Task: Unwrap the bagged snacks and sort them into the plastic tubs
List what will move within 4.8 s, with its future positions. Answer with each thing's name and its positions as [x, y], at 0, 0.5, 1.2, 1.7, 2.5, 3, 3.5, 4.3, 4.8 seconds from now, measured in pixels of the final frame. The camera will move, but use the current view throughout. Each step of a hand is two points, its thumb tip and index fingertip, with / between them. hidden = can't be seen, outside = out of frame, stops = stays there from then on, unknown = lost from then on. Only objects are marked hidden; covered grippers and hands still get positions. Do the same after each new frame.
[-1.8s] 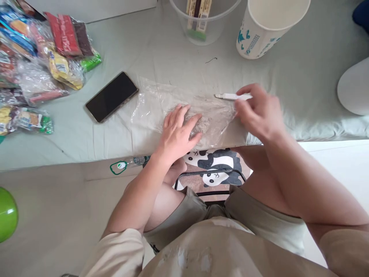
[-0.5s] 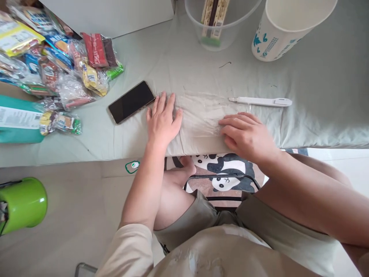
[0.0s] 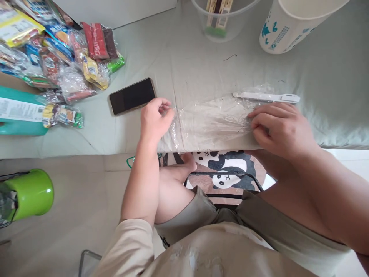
left hand: [168, 112]/[170, 107] [172, 114]/[174, 117] [182, 121]/[171, 121] [176, 117]/[165, 115] [174, 107]/[168, 111] [174, 120]/[170, 110] [169, 115]/[168, 109] [171, 104]/[165, 110] [168, 101]/[164, 106]

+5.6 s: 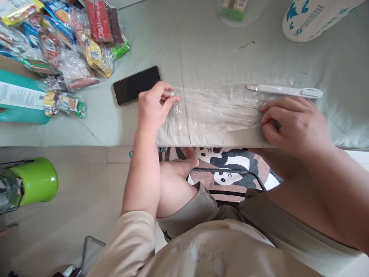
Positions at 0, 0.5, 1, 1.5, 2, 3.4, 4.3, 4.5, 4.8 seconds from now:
narrow clear plastic wrap: [219, 112] [221, 111] [226, 110] [235, 100] [236, 97] [196, 102] [188, 104] [183, 98] [199, 113]
left hand: [180, 98]/[171, 91] [185, 101]/[170, 87] [202, 109]/[203, 104] [232, 134]/[241, 113] [222, 127]/[236, 108] [175, 99]/[165, 78] [170, 101]/[177, 88] [199, 116]/[212, 110] [195, 110]/[202, 89]
right hand: [267, 119]/[265, 125] [268, 119]/[265, 125] [268, 122]/[261, 119] [303, 109]/[288, 109] [293, 111]/[284, 106] [191, 122]/[186, 128] [192, 137]/[184, 132] [194, 140]/[190, 135] [203, 143]/[201, 141]

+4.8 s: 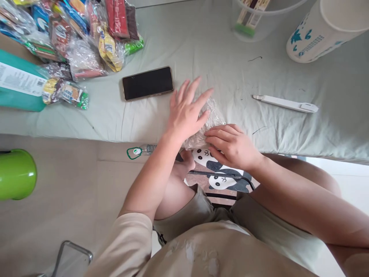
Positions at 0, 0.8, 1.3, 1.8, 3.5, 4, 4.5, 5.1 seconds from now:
narrow clear plastic wrap: [208, 115] [228, 103] [233, 115] [224, 122] outside [348, 17] stops
red and brown cocoa snack packets: [122, 19] [122, 19] [122, 19] [122, 19] [122, 19] [122, 19] [117, 25] [181, 41]
left hand: [203, 113]/[212, 93] [210, 104]/[205, 92] [213, 102]/[205, 103] [203, 118]/[207, 105] [237, 101]/[234, 91] [228, 93]/[227, 85] [147, 66]/[159, 84] [184, 74]/[184, 85]
right hand: [210, 145]/[207, 143] [236, 107]/[239, 110] [260, 97]/[254, 105] [243, 122]/[242, 108] [330, 24]/[304, 44] outside [137, 53]/[110, 26] [182, 47]/[200, 37]

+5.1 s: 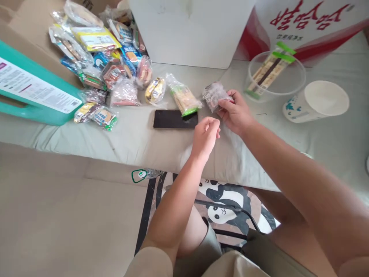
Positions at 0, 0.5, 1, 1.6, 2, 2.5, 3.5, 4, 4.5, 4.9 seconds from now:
white utility knife: hidden [283, 147] [270, 143] [280, 146] [285, 147] stops
red and brown cocoa snack packets: [216, 96] [245, 130] [256, 137] [243, 134] [265, 152] [237, 145] [250, 162] [245, 156] [238, 139] [247, 139]
wide clear plastic wrap: hidden hidden hidden hidden hidden [239, 167] [261, 172] [268, 156] [264, 154] [261, 143]
left hand: [218, 120]/[218, 128] [254, 127]/[244, 122] [260, 128]/[255, 121] [251, 140]/[246, 109] [280, 157]/[274, 134] [251, 135]/[244, 128] [266, 185]/[263, 150] [260, 170]/[255, 140] [247, 133]/[249, 131] [253, 136]/[252, 131]
right hand: [219, 102]/[230, 96] [286, 150]/[284, 142] [274, 152]/[269, 157] [283, 149]/[283, 151] [278, 159]/[274, 149] [268, 183]/[263, 180] [281, 152]/[283, 154] [278, 159]/[281, 144] [292, 153]/[287, 152] [272, 155]/[271, 150]

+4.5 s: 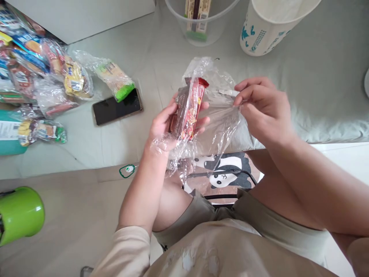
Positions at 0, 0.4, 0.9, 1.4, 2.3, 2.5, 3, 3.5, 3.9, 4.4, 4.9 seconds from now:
red and brown cocoa snack packets: [189, 109] [197, 106] [196, 105] [210, 108] outside outside stops
wide clear plastic wrap: [210, 119] [203, 107] [201, 92] [177, 100] [163, 108] [160, 109] [192, 111] [190, 117] [185, 117] [190, 107] [202, 85]
left hand: [180, 101]/[193, 96] [189, 101]/[195, 95] [195, 111]/[186, 105] [175, 114]/[173, 118] [142, 112]/[142, 121] [138, 113]/[144, 128] [148, 114]/[145, 120] [153, 115]/[151, 121] [148, 110]/[143, 123] [154, 114]/[153, 119] [153, 93]/[162, 99]
right hand: [242, 106]/[233, 108] [217, 118]/[215, 112] [202, 124]/[200, 125] [197, 113]/[202, 88] outside [217, 71]/[222, 52] [224, 87]/[222, 91] [220, 99]/[222, 73] [228, 84]/[227, 94] [235, 80]/[239, 68] [219, 106]/[231, 74]

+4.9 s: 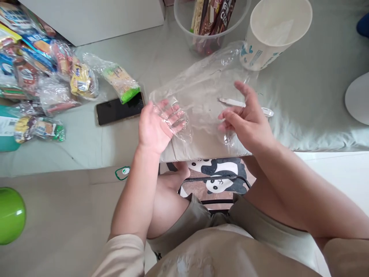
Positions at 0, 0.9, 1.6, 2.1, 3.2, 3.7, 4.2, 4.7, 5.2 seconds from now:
wide clear plastic wrap: [205, 94] [208, 90] [204, 91] [208, 101] [206, 107] [206, 112] [206, 107] [215, 118] [217, 119]
left hand: [159, 99]/[167, 104] [164, 120]/[166, 119] [167, 117]/[157, 111] [176, 118]/[162, 107] [171, 120]/[158, 120] [159, 105]/[151, 109] [157, 106]/[144, 107] [163, 113]/[145, 100] [172, 98]/[166, 90]
right hand: [220, 114]/[231, 86] [253, 96]/[259, 83] [242, 113]/[244, 87] [249, 120]/[246, 96] [251, 120]/[248, 104] [254, 122]/[252, 106] [261, 120]/[259, 107] [277, 119]/[277, 107] [271, 132]/[263, 128]

